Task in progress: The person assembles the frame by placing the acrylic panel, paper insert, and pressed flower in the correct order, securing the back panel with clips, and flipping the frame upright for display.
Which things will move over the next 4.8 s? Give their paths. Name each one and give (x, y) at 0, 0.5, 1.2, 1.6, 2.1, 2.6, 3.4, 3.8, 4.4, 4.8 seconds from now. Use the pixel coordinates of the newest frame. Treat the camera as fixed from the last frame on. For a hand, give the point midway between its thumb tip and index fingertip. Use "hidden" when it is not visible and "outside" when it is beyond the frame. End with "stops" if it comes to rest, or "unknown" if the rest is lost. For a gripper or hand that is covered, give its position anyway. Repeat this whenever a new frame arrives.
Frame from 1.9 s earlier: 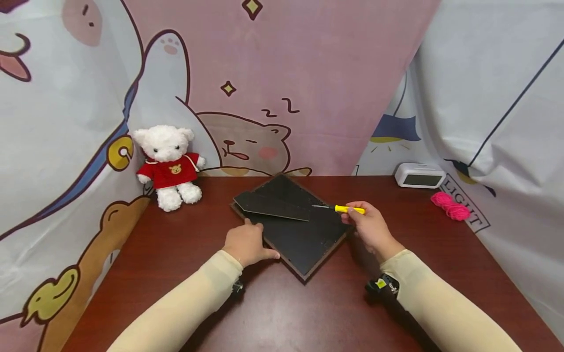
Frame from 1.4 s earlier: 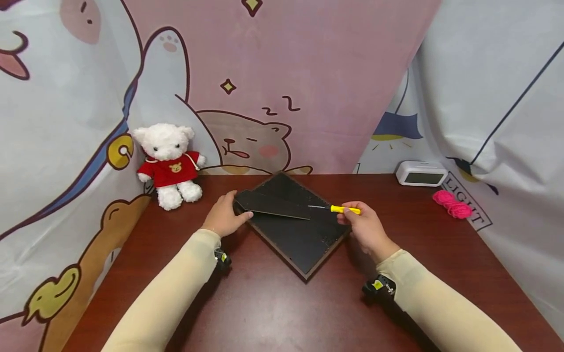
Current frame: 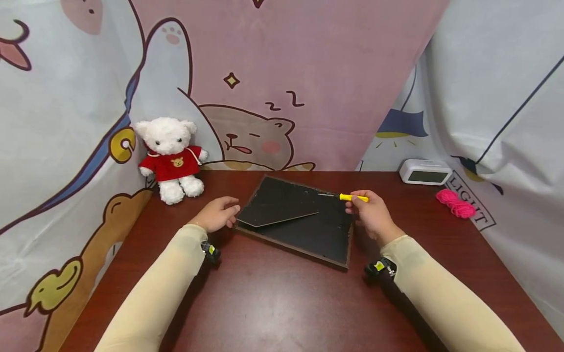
brown picture frame with black backing: (297, 217) (298, 217) (302, 215) (305, 215) (310, 219) stops
yellow-handled screwdriver: (346, 198) (337, 202) (341, 194) (343, 195) (347, 194) (337, 190) (293, 200) (287, 202) stops
left hand: (243, 206) (247, 212) (253, 219) (255, 226) (262, 233) stops
right hand: (357, 196) (349, 200) (353, 193) (355, 193) (359, 193) (348, 189) (303, 198) (296, 199) stops

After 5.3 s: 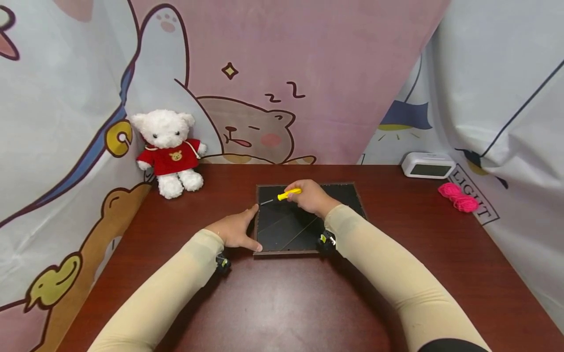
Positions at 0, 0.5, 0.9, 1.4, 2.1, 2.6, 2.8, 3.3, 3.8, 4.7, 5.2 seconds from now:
yellow-handled screwdriver: (283, 197) (277, 194) (270, 192) (260, 192) (258, 193) (267, 184) (277, 182) (324, 186) (355, 200) (361, 219) (360, 221)
left hand: (266, 226) (266, 226) (266, 226) (266, 226) (267, 226) (265, 226) (265, 226) (265, 227) (266, 227) (268, 196) (268, 191)
right hand: (292, 195) (286, 193) (276, 190) (263, 190) (262, 192) (273, 180) (284, 180) (333, 187) (365, 201) (373, 220) (373, 221)

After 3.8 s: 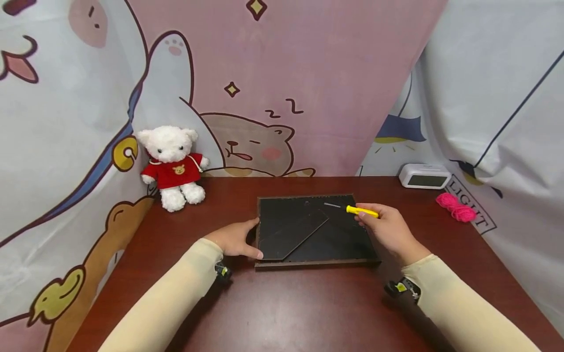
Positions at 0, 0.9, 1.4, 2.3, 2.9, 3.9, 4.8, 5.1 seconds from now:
yellow-handled screwdriver: (353, 209) (360, 228) (359, 229) (357, 200) (352, 207) (338, 194) (327, 204) (314, 220)
left hand: (267, 237) (268, 206) (269, 201) (258, 207) (266, 210) (271, 225) (282, 235) (283, 240)
right hand: (363, 210) (371, 229) (371, 230) (370, 201) (364, 209) (348, 196) (338, 205) (325, 219)

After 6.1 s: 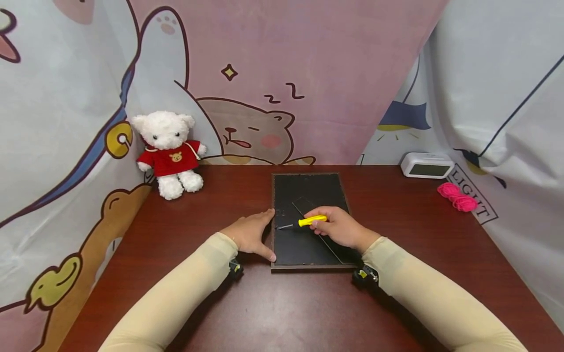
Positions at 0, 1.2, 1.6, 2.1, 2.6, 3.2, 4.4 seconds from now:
yellow-handled screwdriver: (305, 222) (298, 217) (289, 215) (280, 216) (275, 217) (290, 202) (299, 178)
right hand: (314, 223) (305, 217) (295, 213) (284, 215) (278, 216) (298, 200) (310, 174)

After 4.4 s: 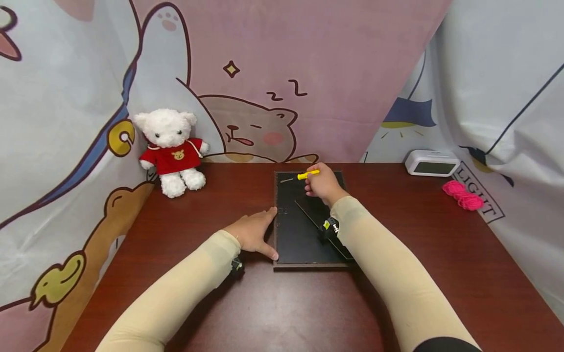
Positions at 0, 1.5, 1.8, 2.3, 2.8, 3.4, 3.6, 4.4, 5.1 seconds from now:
yellow-handled screwdriver: (302, 176) (302, 179) (301, 179) (300, 181) (298, 178) (292, 174) (289, 173) hidden hidden
right hand: (313, 172) (313, 176) (312, 177) (311, 178) (309, 174) (300, 166) (297, 165) (281, 166) (280, 162)

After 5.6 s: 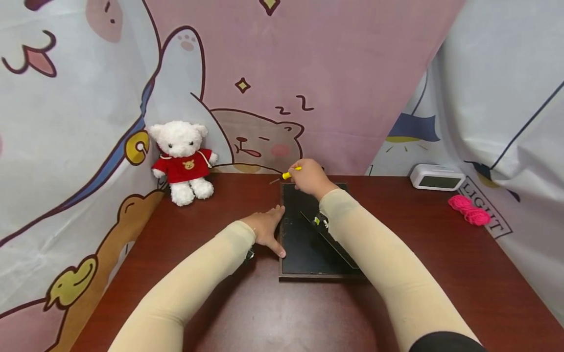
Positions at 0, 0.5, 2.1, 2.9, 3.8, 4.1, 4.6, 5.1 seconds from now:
brown picture frame with black backing: (320, 228) (320, 228) (320, 228) (320, 228) (319, 228) (313, 226) (294, 221) (283, 217)
yellow-handled screwdriver: (287, 175) (306, 175) (402, 206) (408, 207) stops
right hand: (295, 171) (316, 174) (417, 212) (405, 202) (363, 224) (357, 223) (338, 222) (325, 218)

